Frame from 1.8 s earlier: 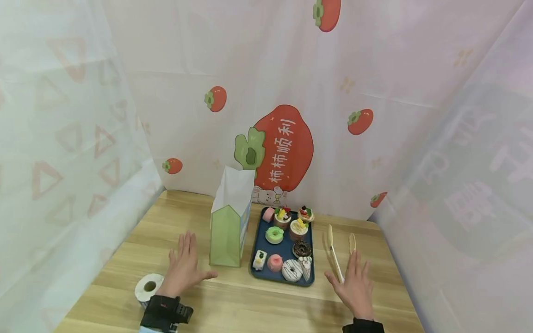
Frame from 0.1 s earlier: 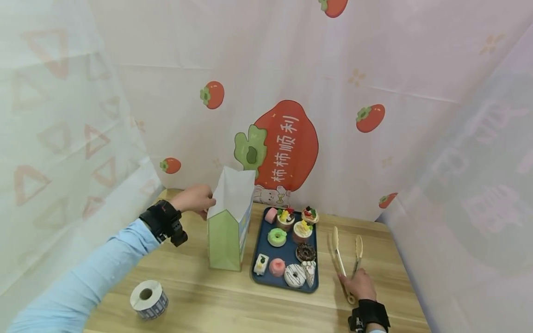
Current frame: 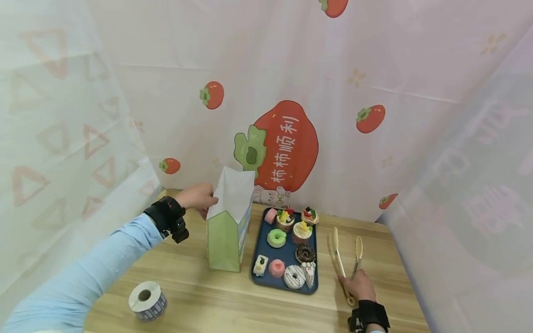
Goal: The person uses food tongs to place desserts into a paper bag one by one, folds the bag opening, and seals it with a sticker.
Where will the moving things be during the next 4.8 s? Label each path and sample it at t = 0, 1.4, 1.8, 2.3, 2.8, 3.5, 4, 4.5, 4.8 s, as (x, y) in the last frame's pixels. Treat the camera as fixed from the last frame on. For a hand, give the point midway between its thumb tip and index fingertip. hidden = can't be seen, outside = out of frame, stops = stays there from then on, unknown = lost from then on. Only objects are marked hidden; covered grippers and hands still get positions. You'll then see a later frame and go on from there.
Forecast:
cream and metal food tongs: (347, 262) (339, 254) (327, 251) (321, 248) (319, 247) (322, 243) (321, 227) (308, 210) (286, 199)
cupcake with white cream and yellow topping: (302, 232) (302, 232) (302, 232) (302, 232) (302, 230) (305, 224) (302, 203) (285, 186) (263, 181)
right hand: (346, 280) (344, 269) (332, 264) (326, 260) (324, 261) (327, 256) (328, 239) (319, 223) (299, 213)

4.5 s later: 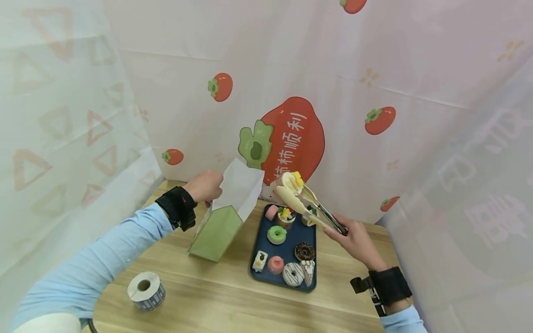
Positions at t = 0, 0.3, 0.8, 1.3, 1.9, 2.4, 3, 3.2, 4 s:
cream and metal food tongs: (315, 209) (294, 197) (273, 192) (256, 192) (242, 194) (236, 197) (230, 207) (231, 205) (237, 192)
cupcake with white cream and yellow topping: (290, 184) (268, 178) (246, 182) (232, 193) (226, 201) (222, 205) hidden hidden hidden
right hand: (324, 223) (306, 212) (282, 198) (266, 198) (251, 195) (243, 199) (236, 209) (235, 206) (243, 202)

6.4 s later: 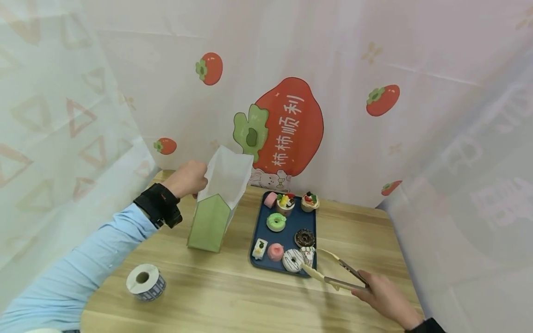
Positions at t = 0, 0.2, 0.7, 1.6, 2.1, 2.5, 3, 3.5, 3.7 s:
cream and metal food tongs: (336, 272) (338, 269) (334, 265) (332, 261) (341, 255) (337, 238) (320, 207) (282, 181) (267, 175)
white triangular cake slice: (307, 256) (307, 256) (307, 256) (304, 254) (308, 239) (300, 215) (281, 185) (245, 168) (233, 169)
right hand: (351, 292) (351, 285) (347, 275) (349, 270) (359, 264) (358, 249) (340, 217) (299, 187) (285, 180)

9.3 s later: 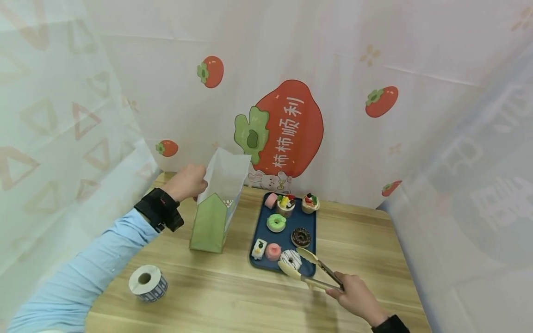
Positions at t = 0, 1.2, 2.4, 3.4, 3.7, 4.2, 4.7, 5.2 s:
cream and metal food tongs: (315, 273) (329, 253) (274, 182) (233, 186) (223, 192) (223, 195) (223, 197) (236, 188)
white donut with dark stripes: (291, 260) (299, 231) (239, 172) (216, 195) hidden hidden hidden hidden
left hand: (197, 184) (199, 184) (203, 184) (205, 186) (207, 187) (210, 189) (211, 187) (205, 189)
right hand: (326, 290) (344, 268) (290, 193) (243, 185) (233, 188) (231, 193) (230, 196) (247, 193)

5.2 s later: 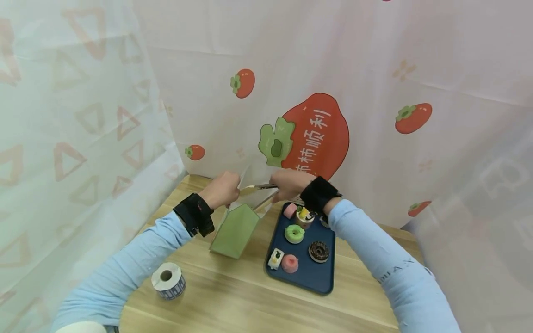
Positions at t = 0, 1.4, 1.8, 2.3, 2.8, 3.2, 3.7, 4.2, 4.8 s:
cream and metal food tongs: (261, 194) (340, 248) (342, 260) (341, 262) (343, 261) (349, 252) (348, 234) (316, 197) (274, 189)
chocolate donut with sprinkles: (319, 252) (319, 252) (319, 252) (319, 252) (321, 251) (327, 238) (317, 215) (285, 184) (253, 189)
right hand: (271, 200) (355, 259) (355, 274) (354, 275) (356, 272) (365, 264) (365, 247) (332, 211) (288, 195)

